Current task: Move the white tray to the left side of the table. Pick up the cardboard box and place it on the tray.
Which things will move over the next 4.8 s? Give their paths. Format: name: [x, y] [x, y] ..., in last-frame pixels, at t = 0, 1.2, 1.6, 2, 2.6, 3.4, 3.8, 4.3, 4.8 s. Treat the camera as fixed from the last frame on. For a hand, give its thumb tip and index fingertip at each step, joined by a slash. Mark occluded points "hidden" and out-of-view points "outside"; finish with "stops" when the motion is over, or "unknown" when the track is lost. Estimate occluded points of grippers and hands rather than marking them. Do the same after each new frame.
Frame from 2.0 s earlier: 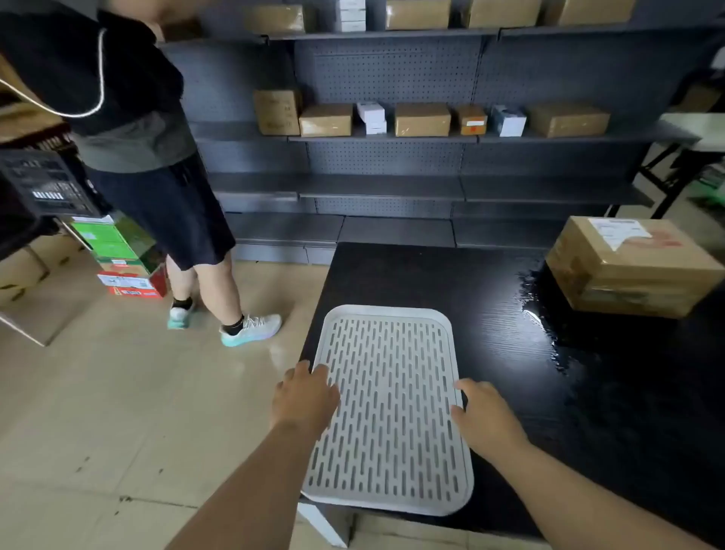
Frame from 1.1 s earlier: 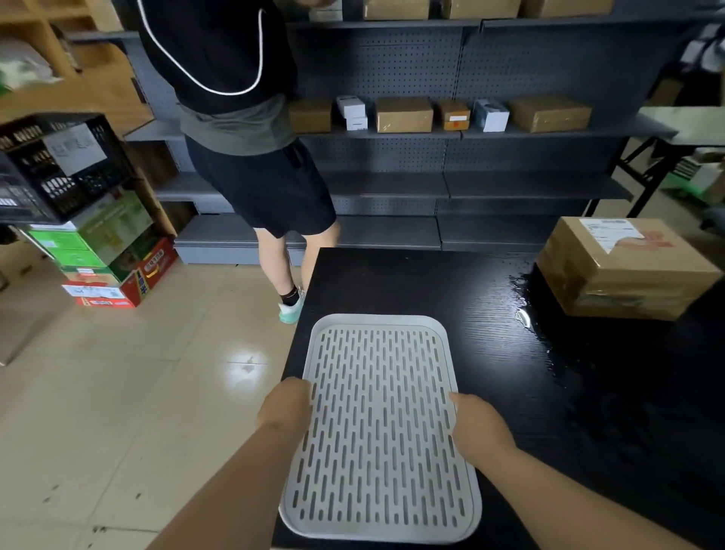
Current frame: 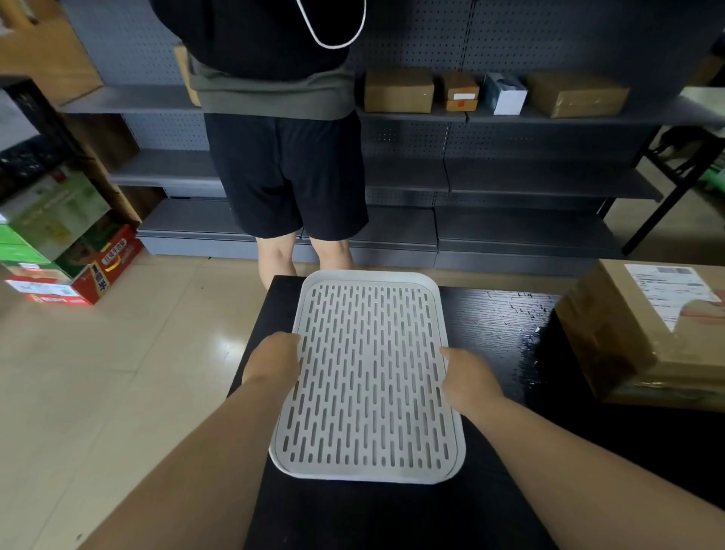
cardboard box with white label and red print: [651, 335] [651, 335] [651, 335] [651, 335] [651, 335] [670, 335] [682, 329] outside outside
left hand: [290, 345]/[299, 350] [357, 502]/[336, 466] outside/[479, 535] outside outside [660, 302]/[632, 319] [657, 300]/[658, 320] outside outside
right hand: [449, 362]/[436, 368] [546, 545]/[543, 488] outside outside outside outside outside outside outside

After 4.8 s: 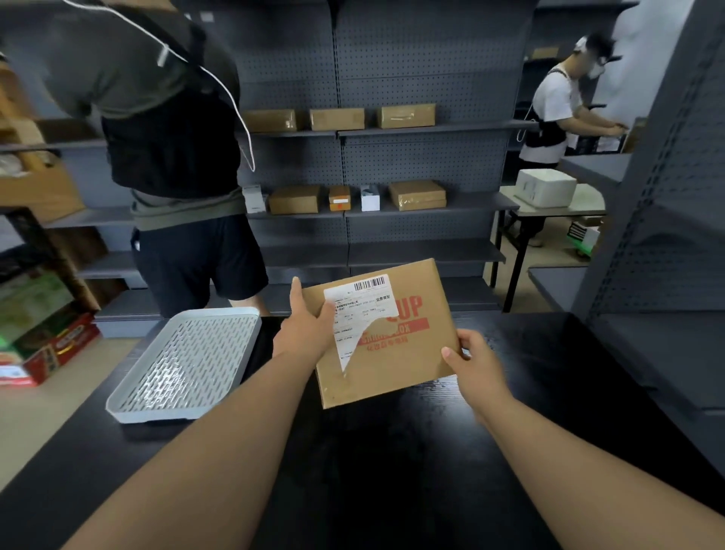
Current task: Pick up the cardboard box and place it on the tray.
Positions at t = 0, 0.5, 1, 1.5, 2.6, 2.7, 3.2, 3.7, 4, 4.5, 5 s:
cardboard box with white label and red print: [382, 332] [380, 333] [354, 303] [260, 301] [209, 340] [211, 341] [213, 339] [206, 328] stops
left hand: [326, 300]/[292, 277] [318, 322]/[301, 329] [296, 312]/[282, 314] [194, 300]/[197, 309] [151, 314]/[155, 312] [152, 314]/[156, 310] [152, 312]/[157, 308] [173, 295]/[174, 287] [220, 301]/[220, 298] [309, 337]/[301, 331] [337, 368]/[328, 355]
right hand: [445, 346]/[446, 332] [441, 313]/[442, 291] [380, 289]/[398, 269] [268, 286]/[285, 270] [214, 312]/[221, 303] [214, 314]/[222, 301] [215, 311]/[221, 304] [227, 304]/[239, 298] [268, 309]/[278, 302] [370, 341]/[375, 330] [403, 377]/[406, 360]

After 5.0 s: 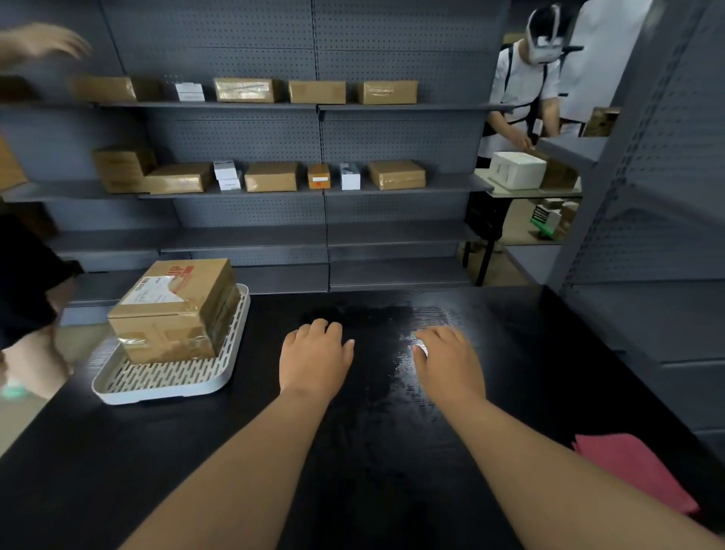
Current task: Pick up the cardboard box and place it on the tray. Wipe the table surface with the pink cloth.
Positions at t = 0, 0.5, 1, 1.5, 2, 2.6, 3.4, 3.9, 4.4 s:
pink cloth: [634, 471] [634, 471] [634, 471] [634, 471] [628, 471] [627, 470] [601, 422] [508, 382] [366, 390]
left hand: [351, 334]/[339, 323] [390, 401]/[377, 367] [523, 417]/[501, 385] [619, 450]/[587, 422] [619, 476]/[585, 453] [595, 468]/[580, 458] [552, 380]/[537, 387] [403, 375]/[383, 373] [292, 361]/[284, 361]
right hand: [415, 341]/[415, 326] [465, 421]/[464, 400] [602, 433]/[594, 414] [672, 454]/[658, 433] [657, 477]/[653, 456] [644, 500]/[622, 451] [613, 401]/[588, 393] [504, 355]/[507, 381] [349, 395]/[353, 390]

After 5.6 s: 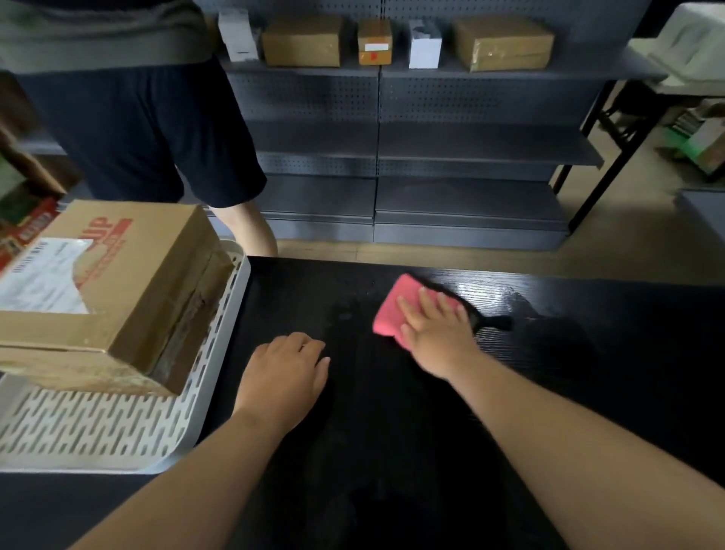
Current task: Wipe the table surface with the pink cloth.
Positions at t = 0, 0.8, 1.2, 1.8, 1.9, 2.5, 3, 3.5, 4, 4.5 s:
pink cloth: [415, 312] [372, 291] [377, 298] [502, 412] [419, 432] [302, 350] [427, 490] outside [507, 467] [596, 349]
left hand: [331, 351]/[326, 332] [277, 354]/[279, 337] [280, 358]/[283, 341] [293, 400]/[296, 377] [281, 408]/[284, 388] [196, 439]/[202, 420] [250, 440]/[257, 415] [289, 456]/[292, 428] [369, 442]/[370, 405] [412, 408]/[405, 379]
right hand: [402, 321]/[403, 292] [356, 294]/[364, 269] [369, 301]/[368, 277] [481, 419]/[497, 383] [398, 443]/[412, 397] [284, 361]/[287, 326] [422, 506]/[425, 475] outside [490, 492]/[482, 440] [578, 357]/[577, 326]

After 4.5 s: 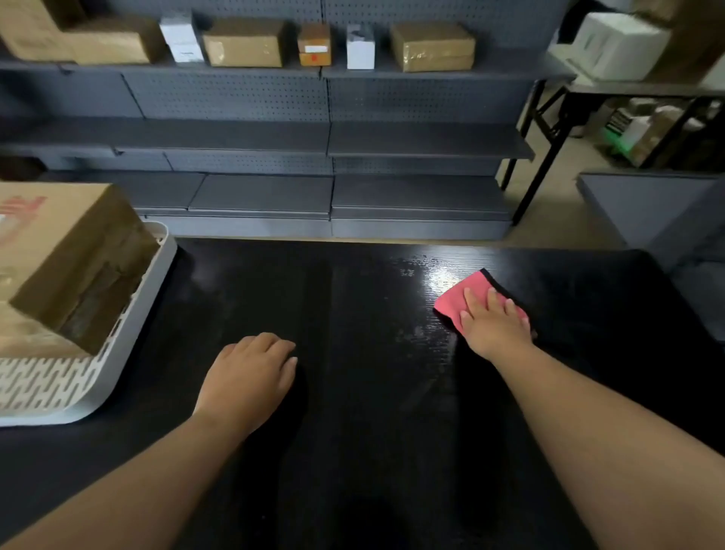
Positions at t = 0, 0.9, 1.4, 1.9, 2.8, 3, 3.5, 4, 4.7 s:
pink cloth: [479, 304] [370, 257] [192, 340] [303, 432] [518, 470] [461, 456] [452, 286] [376, 319] [508, 320]
left hand: [298, 350]/[300, 331] [236, 333]/[239, 317] [111, 377]/[122, 372] [100, 435]/[122, 406] [212, 454]/[230, 418] [274, 420]/[286, 389] [303, 345]/[306, 328] [295, 320]/[294, 305] [291, 348]/[294, 330]
right hand: [462, 311]/[467, 287] [355, 264]/[359, 241] [172, 356]/[165, 326] [290, 449]/[291, 410] [493, 475]/[507, 432] [438, 464]/[445, 421] [433, 293]/[436, 269] [370, 332]/[356, 315] [489, 328]/[496, 301]

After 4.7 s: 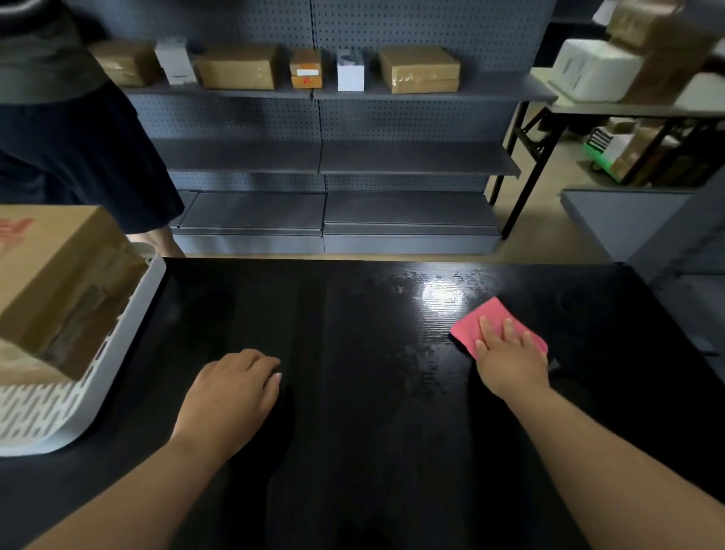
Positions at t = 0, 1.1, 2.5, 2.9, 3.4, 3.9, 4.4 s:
pink cloth: [497, 333] outside [197, 321] [348, 270] [390, 342] [476, 447] outside
left hand: [282, 368]/[285, 348] outside [122, 384]/[137, 384] [146, 365]/[160, 367] [173, 376]/[183, 376] [103, 441]/[121, 426] [4, 538]/[40, 503]
right hand: [479, 342]/[484, 315] outside [188, 336]/[178, 302] [335, 276]/[339, 258] [379, 357]/[389, 325] [451, 463]/[454, 440] outside

